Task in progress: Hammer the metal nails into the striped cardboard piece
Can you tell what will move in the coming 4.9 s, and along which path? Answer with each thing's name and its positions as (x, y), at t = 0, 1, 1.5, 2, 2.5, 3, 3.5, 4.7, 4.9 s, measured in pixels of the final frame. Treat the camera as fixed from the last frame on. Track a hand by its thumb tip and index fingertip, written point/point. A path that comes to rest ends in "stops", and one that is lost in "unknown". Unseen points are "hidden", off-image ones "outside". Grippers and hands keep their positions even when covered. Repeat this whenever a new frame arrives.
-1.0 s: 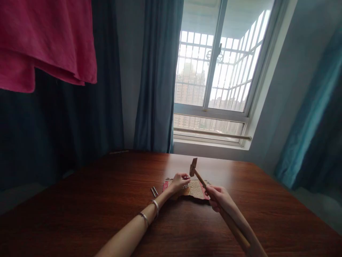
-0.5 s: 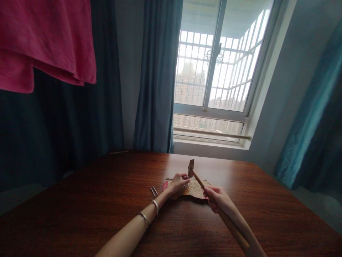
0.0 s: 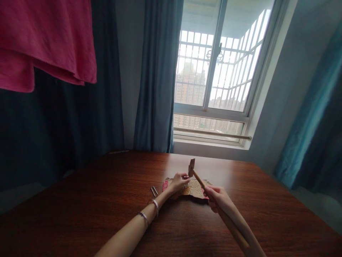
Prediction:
wooden-handled hammer: (212, 196) (211, 195) (211, 195) (212, 196) (225, 197) (226, 199) (226, 201) stops
left hand: (190, 180)/(189, 180) (190, 180)/(190, 180) (190, 180)/(189, 180) (190, 180)/(190, 180) (189, 180)/(190, 180) (189, 180)/(190, 180) (189, 180)/(190, 180) (155, 192)/(153, 191) (151, 192)/(149, 193)
right hand: (206, 186)/(206, 195) (205, 185)/(206, 195) (205, 186)/(205, 194) (205, 186)/(206, 194) (219, 189)/(218, 189) (223, 193)/(221, 189) (222, 194)/(223, 192) (223, 190)/(222, 189) (224, 190)/(222, 190)

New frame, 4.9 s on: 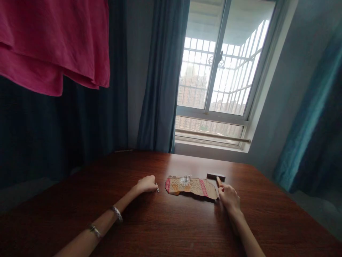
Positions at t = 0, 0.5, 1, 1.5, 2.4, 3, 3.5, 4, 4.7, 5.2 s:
metal nail: (157, 190) (157, 189) (157, 187) (166, 176) (196, 187) (201, 184) (194, 178) (193, 179) stops
left hand: (155, 187)/(153, 188) (155, 189)/(153, 187) (157, 189)/(155, 186) (165, 176)/(164, 178) (199, 186)/(197, 190) (179, 168)/(181, 171) (175, 173)/(177, 173) (175, 174)/(177, 174) (186, 175)/(185, 170) (192, 179)/(192, 177)
right hand: (222, 188)/(220, 188) (221, 189)/(219, 188) (220, 189)/(218, 189) (212, 182)/(210, 181) (199, 189)/(196, 188) (202, 185)/(201, 185) (195, 176)/(194, 177) (195, 177)/(193, 178) (194, 180)/(191, 180) (193, 180)/(192, 181)

